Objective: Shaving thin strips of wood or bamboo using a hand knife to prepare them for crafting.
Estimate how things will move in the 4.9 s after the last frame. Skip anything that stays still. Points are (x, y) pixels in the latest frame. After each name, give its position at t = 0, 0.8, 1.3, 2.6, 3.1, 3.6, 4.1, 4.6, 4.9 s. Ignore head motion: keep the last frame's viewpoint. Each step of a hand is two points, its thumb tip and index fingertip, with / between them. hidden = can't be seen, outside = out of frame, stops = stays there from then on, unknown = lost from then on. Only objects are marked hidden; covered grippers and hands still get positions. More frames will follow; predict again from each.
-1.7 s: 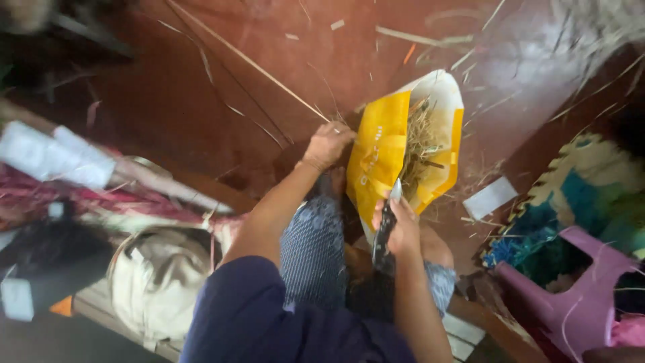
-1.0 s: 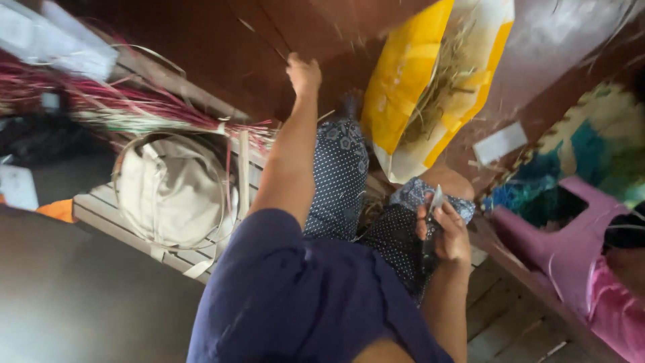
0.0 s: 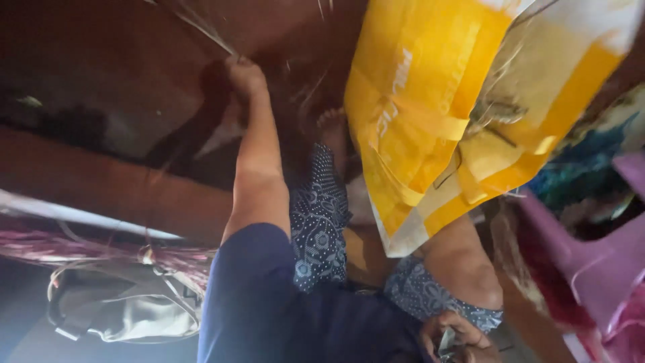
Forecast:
black-handled knife: (447, 345) (428, 347) outside outside outside outside outside outside (426, 352)
long bamboo strip: (207, 30) outside outside outside outside outside outside outside outside
left hand: (241, 56)/(240, 55) (376, 265)/(379, 254) outside outside (264, 319)/(257, 307) (282, 315)/(278, 307) outside (195, 311)/(158, 288) (273, 254)/(268, 243)
right hand: (471, 356)/(439, 322) (439, 354)/(433, 318) outside outside outside outside outside outside outside/(399, 343)

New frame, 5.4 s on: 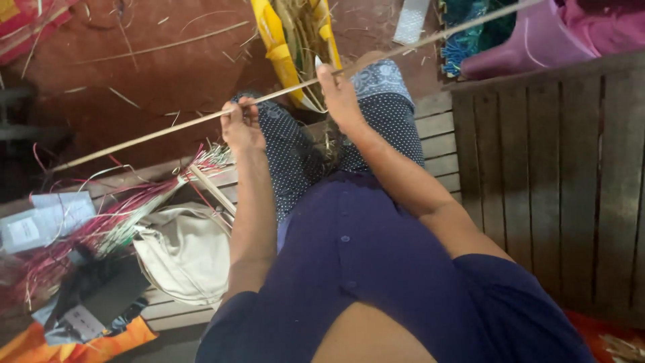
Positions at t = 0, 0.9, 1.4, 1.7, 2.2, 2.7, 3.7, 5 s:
black-handled knife: (321, 69) (329, 92) (363, 98) (363, 97) (365, 93) (319, 103) (307, 96) (307, 162)
long bamboo strip: (292, 89) (276, 102) (165, 152) (130, 188) (139, 194) (167, 133) (266, 116) (86, 115)
left hand: (233, 105)/(232, 103) (227, 103)/(224, 98) (12, 164)/outside outside outside (106, 127)/(105, 123) (222, 105)/(224, 102) (138, 94)/(137, 103)
right hand: (318, 69)/(318, 95) (339, 77)/(331, 92) (367, 59)/(354, 59) (368, 51)/(356, 53) (367, 54)/(355, 57) (319, 62)/(304, 64) (309, 84)/(293, 94) (305, 162)/(329, 164)

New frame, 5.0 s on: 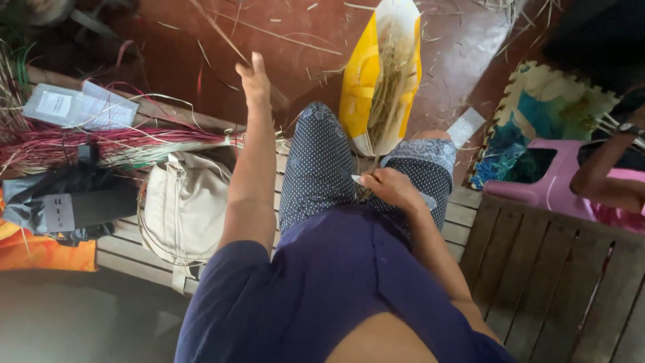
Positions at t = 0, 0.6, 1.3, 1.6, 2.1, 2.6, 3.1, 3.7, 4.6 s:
black-handled knife: (359, 180) (363, 200) (429, 172) (444, 150) (437, 148) (402, 162) (389, 153) (343, 178) (396, 200)
long bamboo strip: (230, 44) (263, 80) stops
short bamboo strip: hidden (324, 106) (380, 127) (407, 159) (394, 174) (377, 174) (365, 173) (322, 188) (363, 219)
left hand: (257, 55)/(244, 62) (364, 169)/(363, 166) (365, 143)/(381, 122) (388, 176)/(401, 157) (380, 188)/(391, 169) (367, 185)/(380, 156) (358, 183)/(371, 156) (308, 194)/(304, 169) (353, 224)/(363, 213)
right hand: (359, 179)/(375, 192) (361, 200)/(370, 202) (428, 155)/(417, 165) (420, 152)/(427, 149) (397, 156)/(412, 149) (375, 171)/(387, 162) (396, 158)/(386, 154) (338, 156)/(342, 166) (382, 199)/(383, 195)

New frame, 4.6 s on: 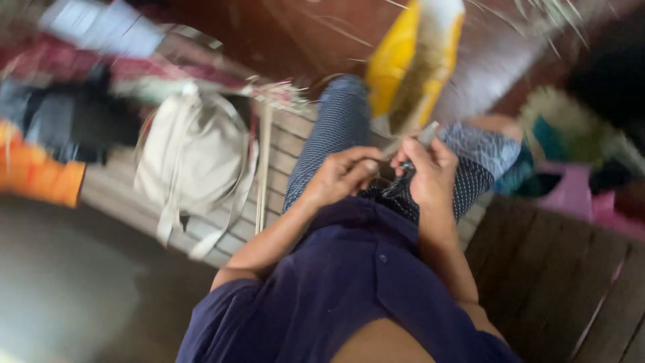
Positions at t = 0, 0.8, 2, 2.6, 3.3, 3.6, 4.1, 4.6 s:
black-handled knife: (418, 144) (416, 195) (432, 181) (423, 200) (426, 205) (425, 205) (424, 213) (425, 217)
short bamboo strip: (381, 159) (363, 147) (404, 190) (406, 202) (407, 207) (409, 206) (409, 212) (400, 214)
left hand: (370, 162)/(382, 152) (359, 150)/(371, 139) (408, 197)/(431, 175) (395, 213)/(416, 191) (394, 215)/(416, 197) (395, 215)/(417, 197) (389, 215)/(413, 203) (389, 217)/(414, 208)
right hand: (404, 141)/(405, 138) (419, 184)/(411, 176) (405, 185)/(412, 179) (396, 202)/(408, 188) (392, 205)/(406, 199) (394, 204)/(406, 200) (395, 207)/(408, 207) (396, 210)/(410, 212)

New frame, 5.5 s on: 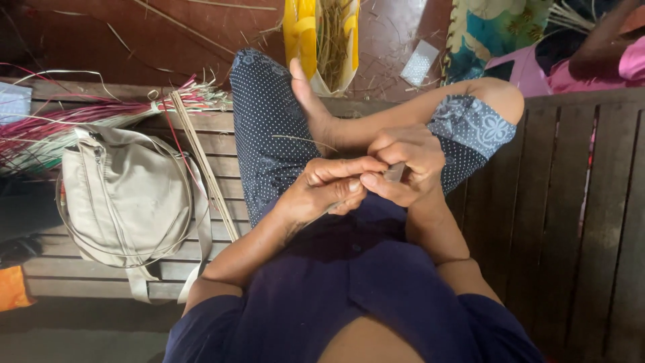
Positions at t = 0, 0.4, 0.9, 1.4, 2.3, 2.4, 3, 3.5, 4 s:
black-handled knife: (394, 172) (394, 169) (385, 155) (390, 156) (386, 158) (387, 154) (388, 156) stops
short bamboo strip: (358, 179) (362, 175) (368, 164) (370, 166) (364, 170) (366, 170) stops
left hand: (358, 185)/(377, 162) (358, 184)/(374, 160) (362, 179)/(372, 142) (361, 183)/(366, 158) (355, 185)/(362, 163) (355, 187)/(363, 162) (356, 184)/(365, 153) stops
right hand: (359, 174)/(379, 173) (358, 171)/(379, 171) (352, 168)/(365, 161) (353, 170)/(372, 163) (352, 180)/(374, 165) (353, 180)/(374, 162) (348, 176)/(365, 164) stops

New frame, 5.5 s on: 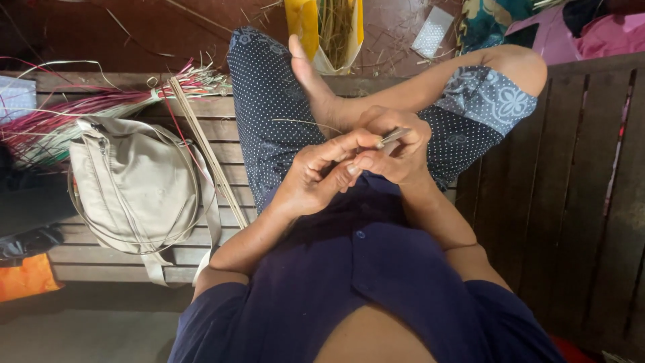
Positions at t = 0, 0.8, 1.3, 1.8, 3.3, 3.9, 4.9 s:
black-handled knife: (394, 136) (394, 136) (396, 137) (404, 147) (400, 153) (397, 140) (421, 128)
short bamboo strip: (373, 147) (375, 145) (377, 146) (379, 156) (368, 157) (372, 152) (375, 162)
left hand: (357, 165)/(370, 132) (359, 164)/(371, 132) (362, 163)/(378, 132) (366, 172)/(377, 137) (365, 169)/(379, 138) (365, 166)/(368, 141) (363, 174)/(367, 168)
right hand: (353, 157)/(369, 146) (357, 154)/(371, 143) (356, 154)/(370, 145) (361, 162)/(380, 151) (364, 155)/(386, 156) (363, 155)/(380, 146) (374, 139)/(402, 137)

